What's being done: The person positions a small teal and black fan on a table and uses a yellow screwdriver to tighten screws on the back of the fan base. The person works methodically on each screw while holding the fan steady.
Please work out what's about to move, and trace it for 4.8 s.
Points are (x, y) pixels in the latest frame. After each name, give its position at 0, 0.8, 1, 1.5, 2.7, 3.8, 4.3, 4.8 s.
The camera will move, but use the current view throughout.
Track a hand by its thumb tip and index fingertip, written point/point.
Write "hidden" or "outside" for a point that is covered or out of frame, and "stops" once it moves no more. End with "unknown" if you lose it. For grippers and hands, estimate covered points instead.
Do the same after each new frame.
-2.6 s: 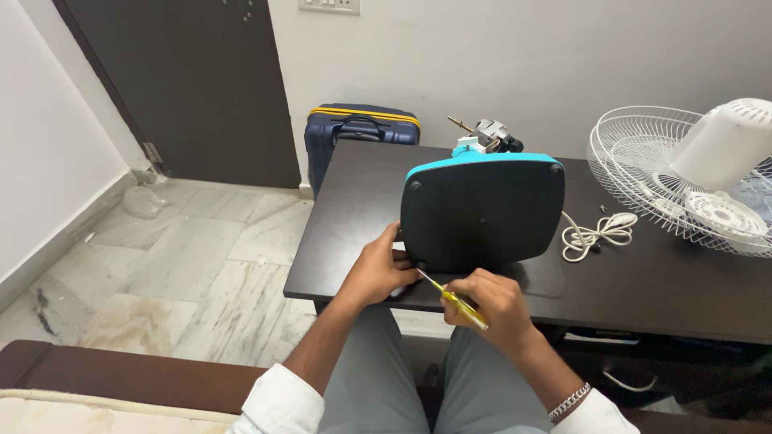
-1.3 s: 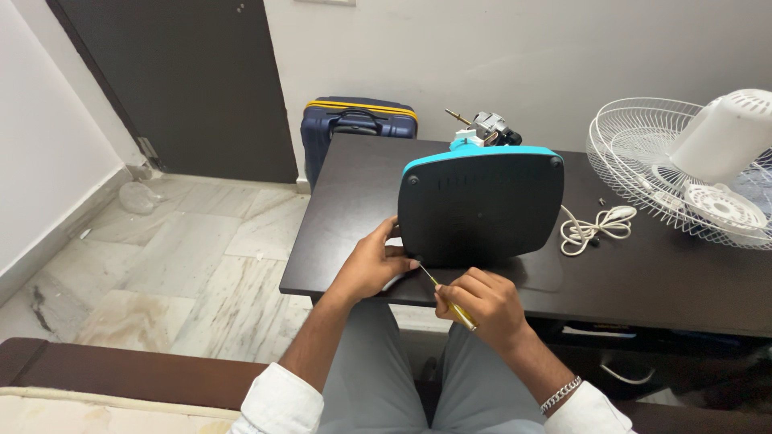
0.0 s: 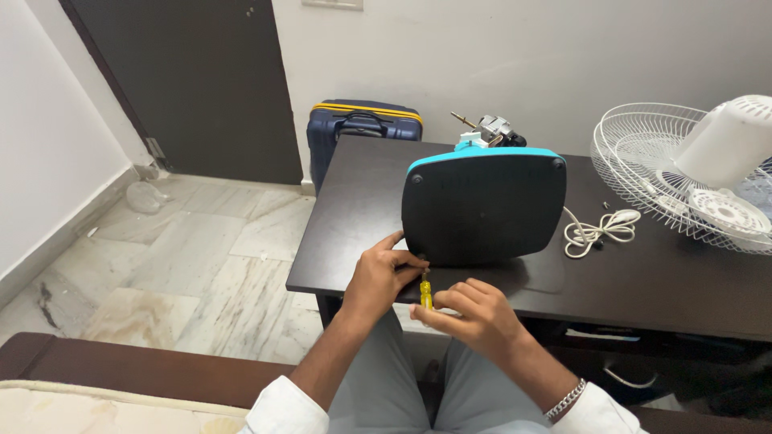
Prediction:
teal and black table fan: (484, 206) (486, 205) (488, 206) (483, 206) (497, 185) (485, 177) (493, 183) (485, 181)
yellow screwdriver: (426, 295) (424, 294) (425, 293) (429, 294) (441, 258) (436, 260) (437, 265) (435, 266)
left hand: (422, 269)/(424, 259) (422, 272)/(425, 260) (423, 270)/(426, 260) (421, 268)/(401, 241) (428, 219)/(426, 206) (420, 217)/(421, 208) (424, 221)/(423, 209) (417, 217)/(418, 210)
right hand: (422, 315)/(415, 308) (418, 323)/(409, 329) (421, 325)/(412, 330) (424, 326)/(415, 333) (437, 282)/(437, 281) (438, 291)/(427, 292) (428, 285)/(420, 292) (431, 290)/(426, 293)

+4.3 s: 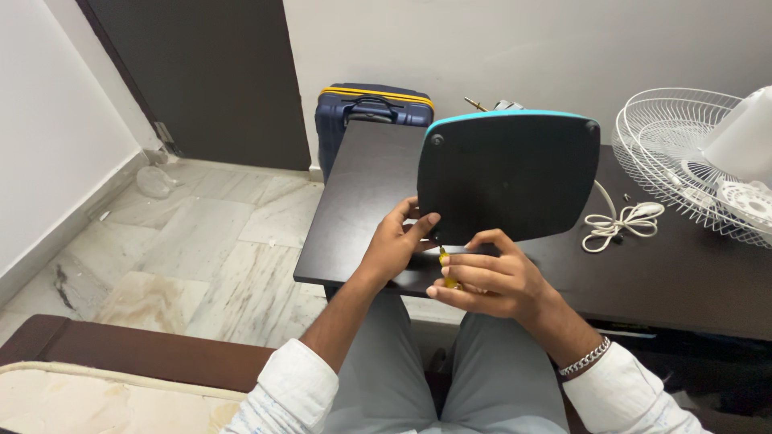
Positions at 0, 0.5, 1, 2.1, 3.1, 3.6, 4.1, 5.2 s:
teal and black table fan: (508, 177) (499, 174) (491, 169) (496, 171) stops
right hand: (437, 283)/(428, 291) (440, 288)/(435, 292) (451, 284)/(446, 282) (449, 280)/(439, 274) (447, 293)/(440, 287) (445, 295)/(435, 288) (447, 290)/(435, 281) (452, 283)/(449, 280)

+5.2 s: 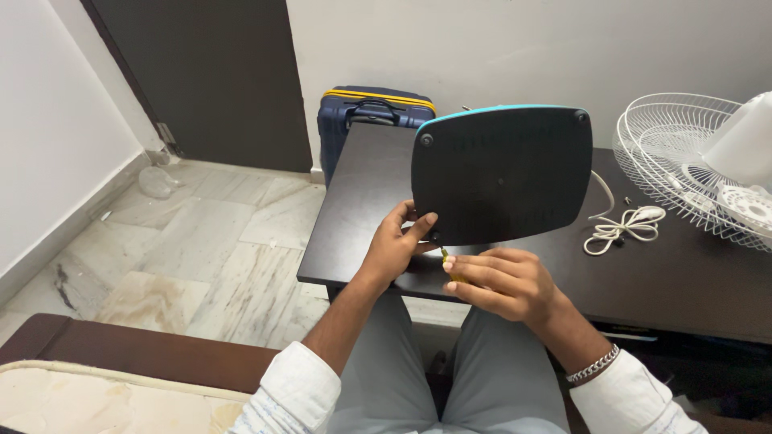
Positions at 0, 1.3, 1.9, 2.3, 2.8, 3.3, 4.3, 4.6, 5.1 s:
yellow screwdriver: (449, 262) (476, 266) (476, 264) (474, 261) (474, 262) (473, 260) (473, 260) (462, 251) (455, 253)
right hand: (454, 284)/(451, 281) (484, 284)/(482, 255) (478, 275)/(473, 252) (473, 270)/(477, 252) (473, 273)/(479, 257) (471, 266)/(478, 255) (470, 267)/(480, 256) (488, 277)/(473, 241) (481, 282)/(482, 280)

